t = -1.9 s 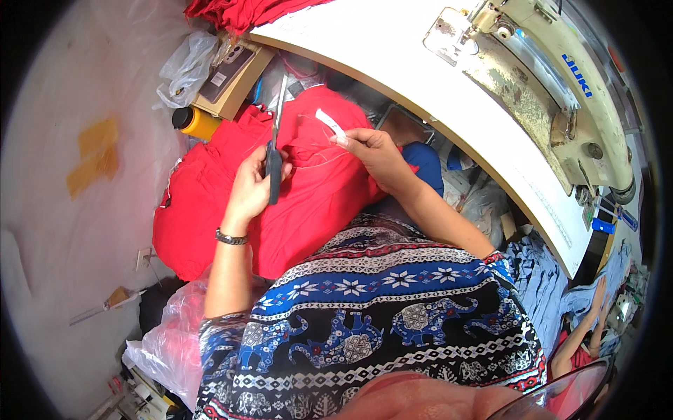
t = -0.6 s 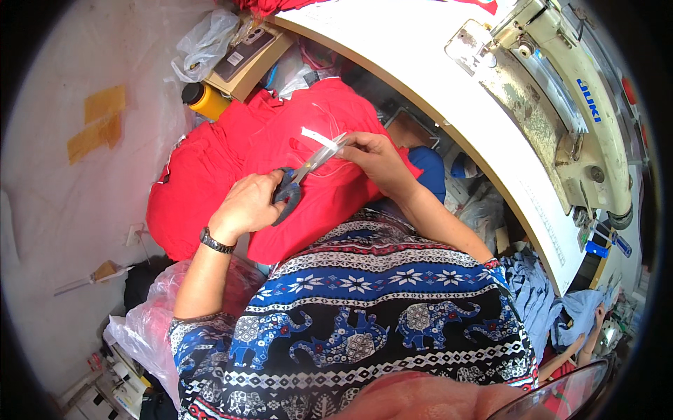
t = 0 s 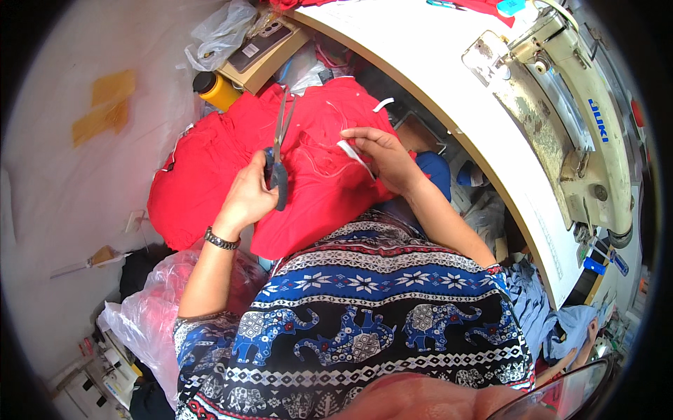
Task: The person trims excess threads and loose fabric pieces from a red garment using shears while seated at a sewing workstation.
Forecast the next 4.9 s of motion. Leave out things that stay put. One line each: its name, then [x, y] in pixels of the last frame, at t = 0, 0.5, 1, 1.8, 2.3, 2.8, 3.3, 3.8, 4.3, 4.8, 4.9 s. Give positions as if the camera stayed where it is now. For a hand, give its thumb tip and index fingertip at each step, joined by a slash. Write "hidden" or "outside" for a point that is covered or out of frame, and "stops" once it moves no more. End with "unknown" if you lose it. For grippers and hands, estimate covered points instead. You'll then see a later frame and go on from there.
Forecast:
black-handled shears: [277, 155] [181, 140] [18, 177] [272, 180] [276, 182] [171, 158] [245, 165] [229, 157] [252, 163] [230, 148] [240, 169]
red garment with white neck tape: [321, 178] [315, 158] outside hidden hidden hidden hidden hidden hidden hidden hidden
left hand: [283, 181]/[277, 165] [224, 166]/[206, 148] [63, 185]/[53, 143] [263, 194]/[266, 186] [281, 193]/[279, 188] [189, 155]/[188, 155] [252, 175]/[242, 177] [239, 160]/[237, 162] [255, 179]/[243, 171] [235, 168]/[226, 165] [251, 177]/[241, 172]
right hand: [354, 143]/[342, 135] [404, 86]/[396, 75] unknown

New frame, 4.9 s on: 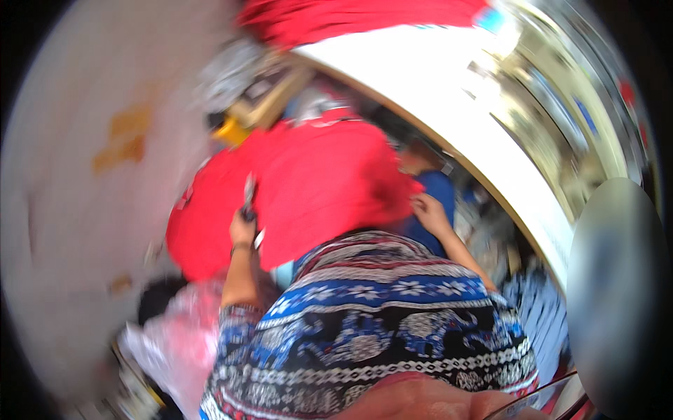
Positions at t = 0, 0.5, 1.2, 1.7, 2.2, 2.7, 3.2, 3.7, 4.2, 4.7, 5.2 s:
black-handled shears: [248, 202] [238, 210] [360, 193] [303, 180] [169, 134] [235, 132] [250, 211] [316, 221] [267, 251] [253, 246] [214, 228]
red garment with white neck tape: [331, 184] [331, 184] [331, 175] [339, 170] [297, 83] [320, 83] [353, 154] [350, 185] [341, 192] [324, 197] [322, 190]
left hand: [259, 209]/[249, 205] [246, 215]/[247, 218] [353, 208]/[348, 198] [320, 185]/[298, 175] [198, 145]/[184, 139] [241, 132]/[235, 133] [250, 220]/[247, 209] [300, 234]/[297, 229] [284, 246]/[279, 248] [259, 244]/[274, 243] [231, 226]/[241, 217]
right hand: [418, 206]/[416, 199] [413, 210]/[414, 204] [404, 170]/[372, 180] [354, 170]/[340, 156] [383, 61]/[376, 54] [348, 75]/[357, 53] [432, 166]/[420, 148] [435, 190]/[452, 176] [401, 235]/[398, 245] [381, 218]/[365, 218] [376, 191]/[369, 178]

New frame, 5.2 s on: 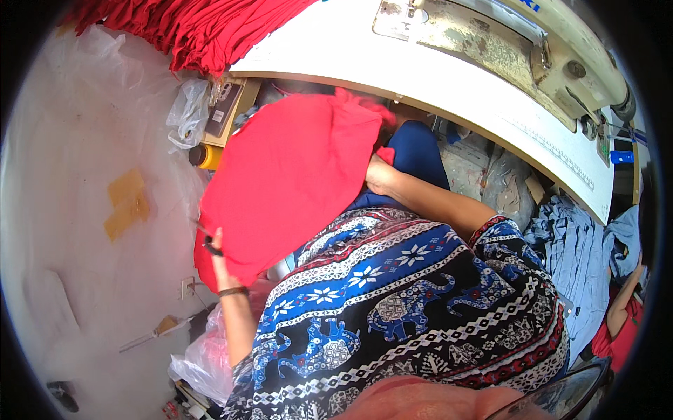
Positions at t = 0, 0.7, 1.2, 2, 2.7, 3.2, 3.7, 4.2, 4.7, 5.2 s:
black-handled shears: [208, 240] [212, 212] [270, 166] [237, 166] [280, 176] [283, 204] [293, 175] [284, 175] [288, 170] [286, 166]
red garment with white neck tape: [289, 173] [308, 167] [321, 162] [319, 184] [314, 192] [310, 185] [317, 176] stops
left hand: [219, 235]/[230, 222] [222, 214]/[217, 208] [284, 170]/[273, 167] [253, 167]/[243, 165] [278, 191]/[271, 179] [293, 216]/[285, 208] [311, 191]/[300, 182] [305, 185]/[293, 180] [309, 179]/[299, 175] [309, 178]/[298, 173]
right hand: [333, 158]/[328, 146] [397, 150]/[395, 142] [380, 157]/[375, 154] [266, 153]/[258, 144] [327, 193]/[328, 185] [326, 178]/[319, 173] [317, 181]/[317, 177] [313, 184]/[313, 180] [319, 182]/[318, 176] [318, 134]/[324, 122]

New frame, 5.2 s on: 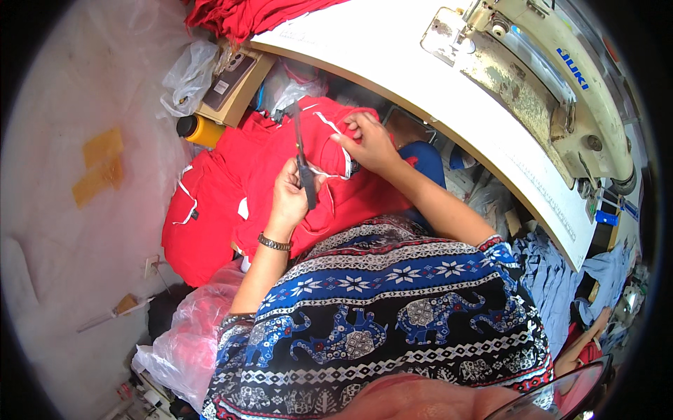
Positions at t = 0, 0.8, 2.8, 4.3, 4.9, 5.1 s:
black-handled shears: [302, 160] [285, 156] [298, 161] [285, 148] [284, 194] [287, 199]
left hand: [324, 178]/[314, 171] [317, 169]/[302, 161] [326, 173]/[310, 164] [307, 168]/[302, 153] [276, 212]/[268, 197] [276, 219]/[269, 206]
right hand: [339, 136]/[347, 125] [330, 175]/[322, 168] [331, 177]/[327, 171] [335, 162]/[330, 162] stops

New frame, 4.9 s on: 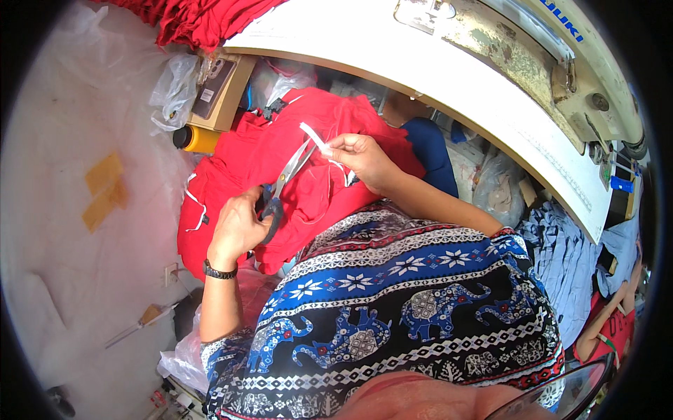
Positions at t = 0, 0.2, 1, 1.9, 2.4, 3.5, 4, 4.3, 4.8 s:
black-handled shears: [279, 191] [283, 196] [277, 117] [341, 8] stops
red garment with white neck tape: [321, 173] [316, 175] [330, 163] [312, 170] [319, 162] [263, 142] [327, 173] stops
left hand: [274, 210]/[266, 196] [276, 217]/[268, 205] [272, 140]/[265, 136] [257, 209]/[261, 187] [321, 230]/[303, 193] [174, 217]/[180, 199] [212, 204]/[208, 196] [253, 202]/[222, 196] [262, 203]/[223, 203]
right hand: [326, 152]/[320, 151] [326, 153]/[319, 152] [328, 150]/[322, 144] [342, 124]/[334, 130] [389, 159]/[394, 144] [416, 64]/[387, 52] [440, 168]/[430, 161] [465, 188]/[456, 175] [460, 161]/[448, 153]

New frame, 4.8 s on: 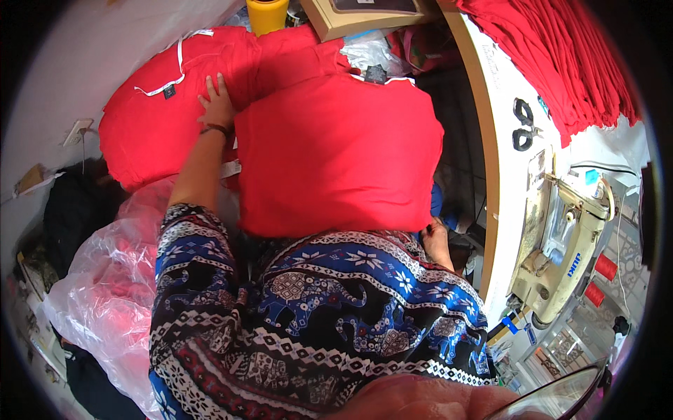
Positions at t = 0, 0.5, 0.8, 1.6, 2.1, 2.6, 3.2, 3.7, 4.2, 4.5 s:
bundle of red garments: [173, 105] [169, 91] [174, 69] [225, 78] [225, 85] [196, 114] [233, 82] [259, 79] [256, 82] [304, 111]
left hand: [248, 108]/[219, 73] [181, 86]/[164, 61] [144, 77]/[144, 55] [233, 85]/[209, 66] [225, 111]/[197, 96] [218, 104]/[197, 90] [244, 77]/[235, 58] [300, 75]/[303, 59] [292, 107]/[294, 89] [321, 49]/[324, 31]
right hand: [423, 227]/[422, 216] [426, 228]/[424, 220] [419, 220]/[417, 214] [402, 213]/[404, 208] [415, 230]/[416, 225] [418, 225]/[418, 222] [410, 216]/[410, 211] [574, 335]/[583, 294] [548, 379]/[556, 352] [545, 377]/[548, 358]

